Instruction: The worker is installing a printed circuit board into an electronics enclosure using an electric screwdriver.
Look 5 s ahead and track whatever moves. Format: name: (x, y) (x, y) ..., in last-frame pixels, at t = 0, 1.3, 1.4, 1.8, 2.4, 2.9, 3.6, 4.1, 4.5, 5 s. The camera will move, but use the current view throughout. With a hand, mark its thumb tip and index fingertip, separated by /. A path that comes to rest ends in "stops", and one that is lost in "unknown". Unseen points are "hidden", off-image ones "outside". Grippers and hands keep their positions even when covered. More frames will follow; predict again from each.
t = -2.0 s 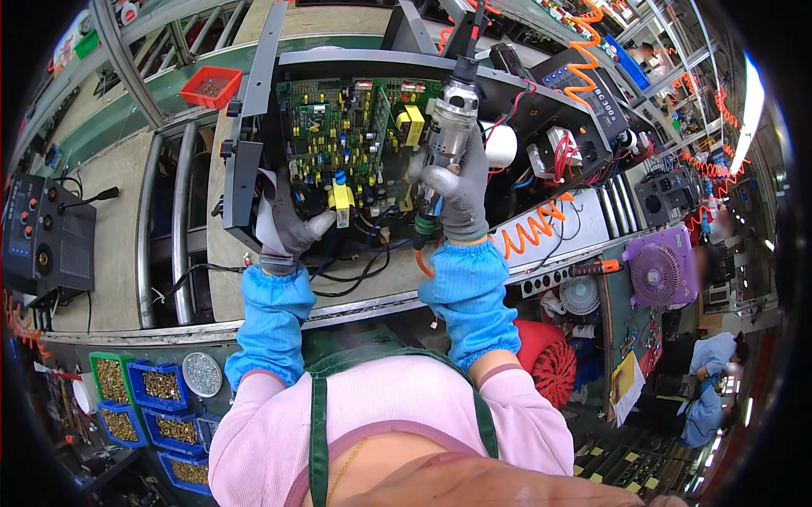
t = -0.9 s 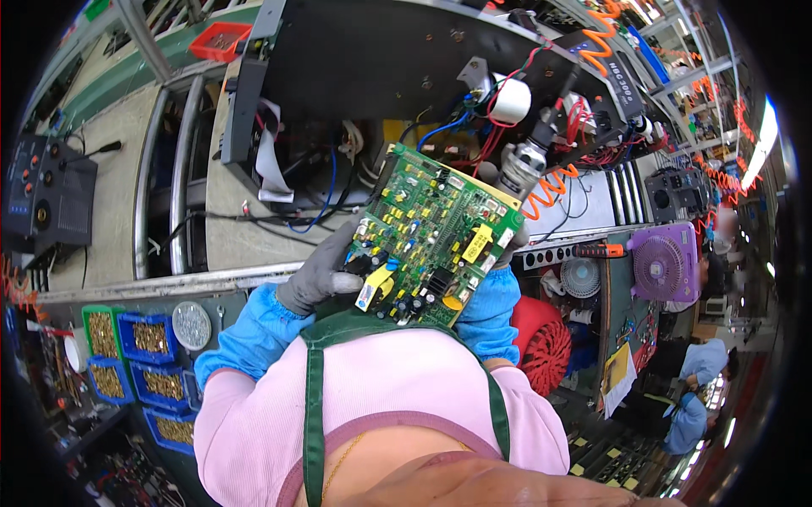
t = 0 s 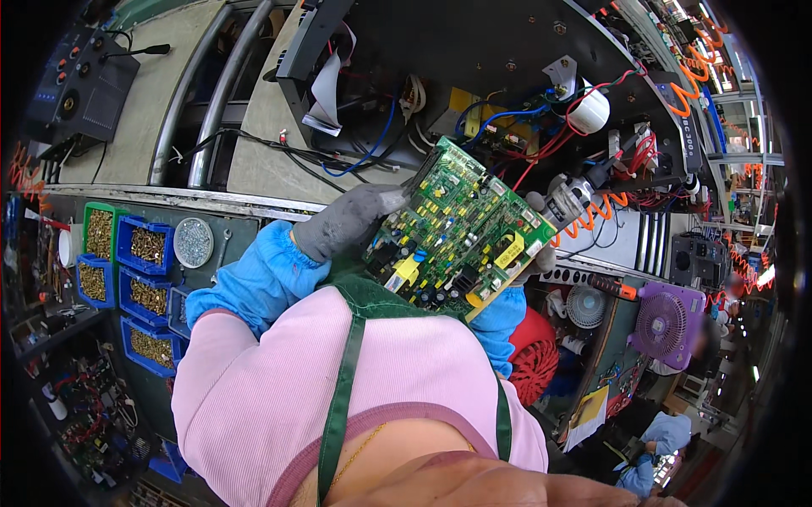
green printed circuit board: (457, 233) (465, 237) (465, 237) (443, 226) (436, 224) (434, 224) (432, 223) (430, 195) (452, 91) (450, 46)
silver power screwdriver: (567, 203) (591, 223) (586, 224) (562, 213) (532, 192) (520, 186) (513, 183) (516, 220) (544, 258) (541, 257)
left hand: (410, 199)/(429, 203) (409, 223)/(438, 193) (411, 221)/(437, 193) (396, 195)/(410, 181) (394, 190)/(412, 177) (393, 199)/(409, 180) (384, 183)/(401, 171) (378, 152)/(396, 137) (395, 65)/(395, 57) (388, 31)/(378, 18)
right hand: (561, 249)/(547, 201) (540, 267)/(543, 244) (541, 265)/(543, 244) (526, 266)/(528, 205) (495, 259)/(493, 190) (491, 252)/(477, 192) (499, 259)/(471, 190) (500, 250)/(500, 198) (555, 305)/(527, 247) (552, 295)/(532, 237)

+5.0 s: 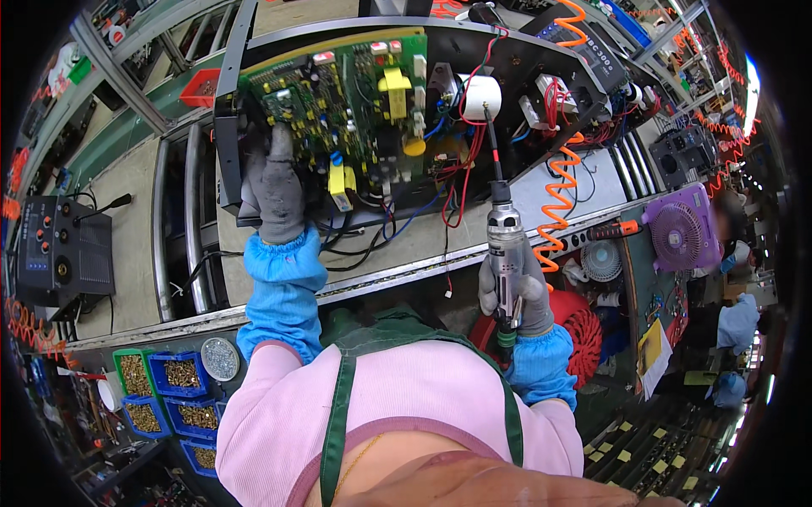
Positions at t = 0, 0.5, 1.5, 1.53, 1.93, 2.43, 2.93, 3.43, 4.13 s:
green printed circuit board: (343, 112) (361, 143) (333, 112) (331, 111) (334, 109) (334, 105) stops
silver power screwdriver: (505, 251) (509, 263) (496, 252) (495, 251) (483, 228) (477, 205) (475, 201) stops
left hand: (286, 128)/(277, 118) (298, 157)/(281, 126) (293, 133)/(282, 128) (290, 132)/(279, 128) (288, 127)/(284, 117) (288, 123)/(285, 115) (288, 121)/(285, 118) (290, 119)/(289, 115) (292, 111)/(285, 105)
right hand: (526, 280)/(494, 236) (531, 295)/(499, 244) (523, 288)/(489, 218) (523, 287)/(490, 214) (511, 263)/(493, 184) (495, 227)/(487, 155) (494, 220)/(488, 150) (476, 227)/(485, 153) (491, 211)/(490, 145)

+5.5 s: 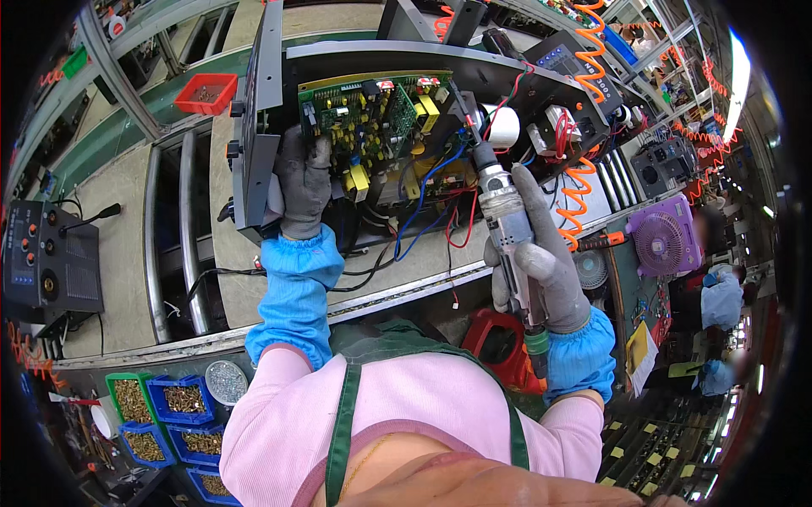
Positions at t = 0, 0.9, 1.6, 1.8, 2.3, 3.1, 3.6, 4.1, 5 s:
silver power screwdriver: (510, 233) (505, 230) (519, 232) (515, 231) (517, 227) (482, 287) (460, 322) (428, 348) (449, 343)
left hand: (323, 139)/(317, 127) (319, 136)/(316, 126) (321, 134)/(313, 120) (319, 135)/(312, 121) (316, 130)/(312, 117) (325, 127)/(306, 108) (353, 229)/(327, 199) (186, 450)/(178, 447) (183, 448)/(178, 443)
right hand: (528, 247)/(514, 178) (511, 254)/(510, 177) (541, 239)/(520, 175) (542, 240)/(519, 174) (538, 239)/(519, 168) (500, 319)/(465, 286) (490, 323)/(443, 321) (454, 361)/(430, 342) (469, 375)/(438, 313)

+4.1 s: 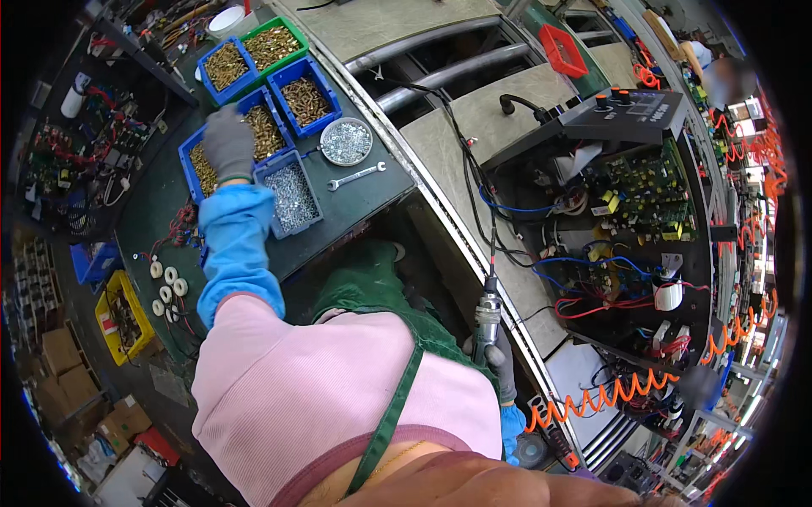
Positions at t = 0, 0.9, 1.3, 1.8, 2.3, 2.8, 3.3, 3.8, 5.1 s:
silver power screwdriver: (486, 324) (495, 342) (503, 344) (511, 331) (519, 334) (519, 350) (515, 354) (512, 335) (580, 282)
left hand: (238, 115)/(236, 106) (244, 109)/(243, 104) (535, 226)/(537, 230) (561, 206)/(561, 213) (566, 201)/(569, 205) (581, 237)/(577, 237) (577, 253)/(571, 254) (574, 230)/(573, 237) (587, 161)/(592, 141)
right hand: (497, 351)/(482, 326) (478, 374)/(511, 320) (482, 379)/(521, 324) (486, 359)/(532, 311) (498, 362)/(537, 309) (491, 375)/(536, 328) (493, 380)/(530, 327) (485, 360)/(526, 318) (580, 302)/(606, 268)

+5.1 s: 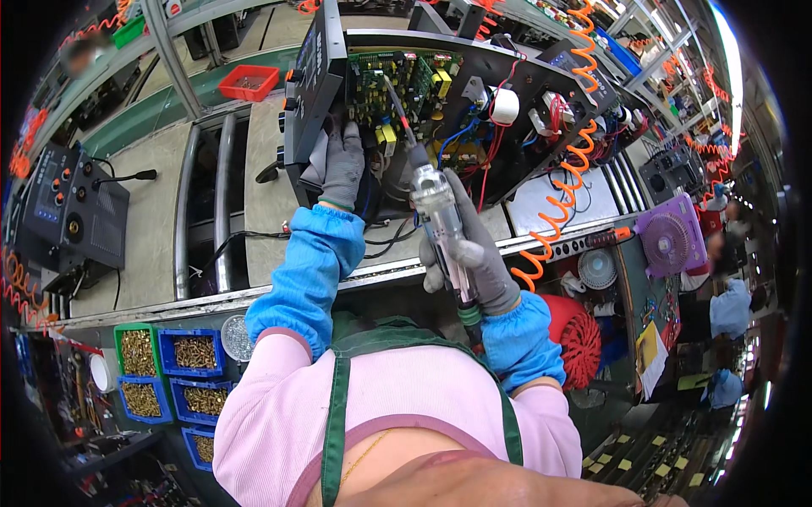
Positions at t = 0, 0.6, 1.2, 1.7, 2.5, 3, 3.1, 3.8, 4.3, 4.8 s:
green printed circuit board: (397, 91) (405, 87) (396, 84) (385, 77) (407, 83) (407, 83) (392, 82) (414, 84) stops
silver power screwdriver: (440, 222) (427, 190) (421, 182) (400, 177) (402, 177) (395, 178) (379, 181) (395, 180) (386, 180) (393, 182)
left hand: (351, 127)/(336, 110) (352, 114)/(343, 103) (349, 115)/(341, 100) (346, 117)/(348, 105) (334, 128)/(348, 120) (346, 126)/(353, 117) (346, 134)/(341, 122) (350, 130)/(365, 109) (341, 66)/(346, 37) (349, 94)/(350, 66)
right hand: (452, 244)/(447, 177) (441, 199)/(438, 141) (436, 168)/(425, 131) (430, 155)/(416, 127) (417, 160)/(403, 129) (408, 156)/(403, 126) (386, 160)/(389, 126) (414, 158)/(402, 127) (404, 160)/(393, 128) (406, 159)/(396, 128)

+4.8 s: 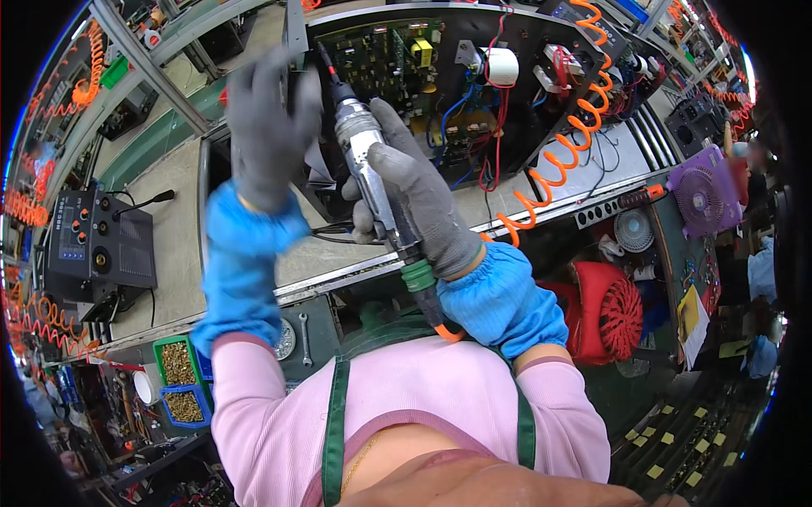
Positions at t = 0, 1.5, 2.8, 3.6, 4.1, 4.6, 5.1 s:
silver power screwdriver: (374, 172) (371, 170) (361, 169) (356, 165) (352, 166) (355, 166) (380, 173)
left hand: (315, 90)/(309, 61) (336, 77)/(312, 65) (354, 87)/(349, 78) (348, 79)/(331, 68) (337, 90)/(342, 86) (344, 92)/(354, 89) (333, 74)/(358, 80)
right hand: (375, 149)/(371, 114) (369, 175)/(364, 113) (358, 125)/(354, 87) (348, 131)/(342, 93) (338, 126)/(340, 89) (342, 120)/(342, 86) (390, 143)/(377, 99)

